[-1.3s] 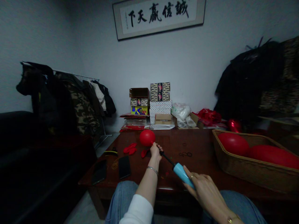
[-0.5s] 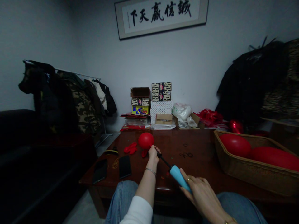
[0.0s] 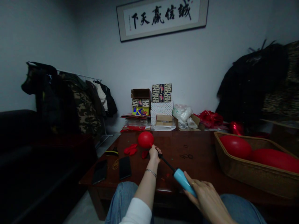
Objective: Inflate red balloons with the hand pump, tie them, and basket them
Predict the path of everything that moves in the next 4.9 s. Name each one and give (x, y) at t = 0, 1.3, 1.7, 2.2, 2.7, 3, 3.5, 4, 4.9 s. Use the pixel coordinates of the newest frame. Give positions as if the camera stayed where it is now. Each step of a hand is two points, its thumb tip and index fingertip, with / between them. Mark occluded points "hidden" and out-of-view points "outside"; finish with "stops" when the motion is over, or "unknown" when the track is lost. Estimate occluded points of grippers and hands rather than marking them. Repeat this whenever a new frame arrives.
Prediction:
round red balloon: (146, 139) (149, 138) (152, 137) (147, 140) (151, 137) (153, 137) (148, 140) (151, 140) (149, 141)
blue hand pump: (183, 180) (183, 178) (174, 166) (185, 180) (184, 178) (175, 167) (188, 183) (182, 175) (189, 185)
left hand: (155, 145)/(155, 147) (157, 143)/(157, 147) (161, 143)/(161, 147) (156, 144)/(156, 147) (159, 143)/(160, 147) (160, 142)/(162, 148) (156, 144)/(157, 147) (158, 144)/(160, 148) (156, 144)/(157, 148)
right hand: (188, 190)/(184, 174) (187, 187)/(184, 172) (176, 172)/(175, 161) (191, 193)/(187, 175) (189, 187)/(185, 172) (178, 172)/(176, 160) (194, 195)/(190, 176) (187, 183)/(183, 169) (197, 199)/(192, 179)

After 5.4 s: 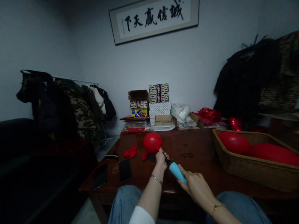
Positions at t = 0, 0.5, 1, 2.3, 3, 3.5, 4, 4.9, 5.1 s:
round red balloon: (153, 142) (147, 142) (150, 144) (149, 142) (148, 142) (147, 140) (148, 142) (146, 139) (151, 140)
blue hand pump: (178, 172) (185, 183) (185, 181) (183, 180) (177, 175) (190, 184) (173, 169) (183, 178) (175, 170)
left hand: (161, 146)/(163, 152) (156, 147)/(157, 150) (159, 148)/(160, 152) (157, 147)/(159, 150) (157, 147)/(158, 150) (156, 145)/(156, 148) (158, 149)/(158, 150) (157, 147)/(157, 148) (160, 147)/(159, 149)
right hand: (182, 180)/(179, 167) (192, 195)/(186, 177) (191, 189)/(186, 173) (189, 189)/(184, 173) (183, 183)/(178, 169) (196, 196)/(191, 178) (178, 175)/(174, 163) (188, 187)/(184, 173) (180, 176)/(176, 164)

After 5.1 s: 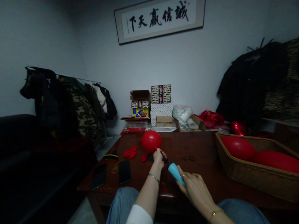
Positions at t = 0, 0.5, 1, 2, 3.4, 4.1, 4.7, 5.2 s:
round red balloon: (152, 141) (147, 143) (145, 139) (148, 140) (146, 145) (151, 141) (145, 143) (148, 144)
blue hand pump: (176, 174) (177, 180) (184, 186) (180, 177) (183, 184) (174, 174) (183, 186) (181, 181)
left hand: (161, 149)/(160, 151) (157, 150)/(156, 151) (149, 142)/(153, 148) (155, 144)/(156, 148) (152, 146)/(154, 151) (156, 147)/(158, 152) (152, 148)/(152, 151) (155, 147)/(157, 152)
right hand: (181, 180)/(177, 168) (183, 189)/(179, 173) (190, 195)/(185, 178) (184, 185)/(182, 170) (189, 195)/(184, 178) (179, 181)/(176, 168) (190, 199)/(185, 180) (187, 190)/(182, 174)

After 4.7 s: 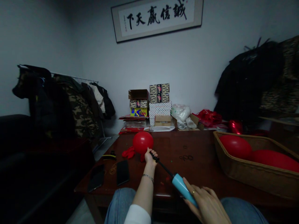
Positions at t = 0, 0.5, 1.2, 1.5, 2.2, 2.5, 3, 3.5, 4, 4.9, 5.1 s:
round red balloon: (143, 142) (146, 144) (147, 144) (145, 144) (146, 146) (147, 145) (147, 144) (147, 144) (143, 144) (148, 146) (145, 147)
blue hand pump: (181, 186) (180, 181) (177, 180) (186, 189) (170, 173) (177, 181) (183, 185) (170, 173) (185, 189) (173, 176) (178, 181)
left hand: (150, 147)/(151, 151) (153, 147)/(155, 151) (153, 147)/(154, 152) (151, 146)/(153, 151) (154, 148)/(156, 153) (152, 147)/(154, 152) (152, 148)/(155, 152) (153, 148)/(156, 154) (150, 146)/(153, 152) (153, 148)/(157, 154) (154, 149)/(157, 154)
right hand: (188, 198)/(184, 179) (185, 190)/(181, 174) (184, 190)/(179, 173) (193, 202)/(187, 183) (175, 179)/(171, 167) (183, 191)/(178, 175) (189, 195)/(183, 178) (176, 180)/(172, 167) (193, 202)/(187, 183) (179, 184)/(174, 170) (184, 190)/(179, 174)

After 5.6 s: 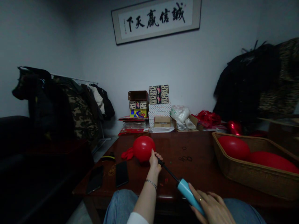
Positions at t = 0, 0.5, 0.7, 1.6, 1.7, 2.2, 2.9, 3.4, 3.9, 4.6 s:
blue hand pump: (187, 192) (177, 180) (173, 176) (185, 189) (184, 189) (173, 177) (189, 194) (172, 175) (177, 180) (179, 183)
right hand: (195, 205)/(189, 186) (183, 187)/(178, 173) (179, 183)/(174, 170) (192, 201)/(186, 182) (191, 199)/(185, 182) (178, 185)/(174, 171) (197, 208)/(190, 189) (177, 182)/(174, 169) (183, 190)/(179, 174) (183, 191)/(179, 176)

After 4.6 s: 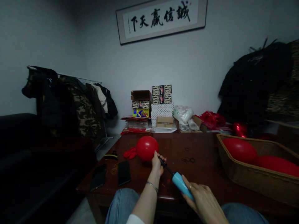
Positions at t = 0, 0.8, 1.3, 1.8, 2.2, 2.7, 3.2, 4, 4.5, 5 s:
round red balloon: (147, 148) (147, 151) (151, 150) (146, 149) (151, 151) (147, 152) (145, 152) (156, 148) (157, 147) (167, 154)
blue hand pump: (181, 184) (189, 196) (174, 177) (182, 188) (183, 186) (175, 180) (188, 190) (202, 164) stops
left hand: (156, 150)/(159, 156) (154, 150)/(157, 156) (159, 154)/(161, 158) (155, 151)/(157, 156) (160, 153)/(162, 159) (159, 155)/(161, 159) (155, 153)/(157, 157) (160, 157)/(159, 165) (160, 157)/(158, 164) (163, 163)/(158, 166)
right hand: (186, 192)/(182, 177) (199, 211)/(191, 192) (179, 184)/(175, 171) (187, 200)/(184, 182) (187, 195)/(183, 179) (179, 187)/(177, 173) (193, 199)/(188, 183) (205, 169)/(208, 166) (191, 162)/(191, 151) (163, 166)/(161, 151)

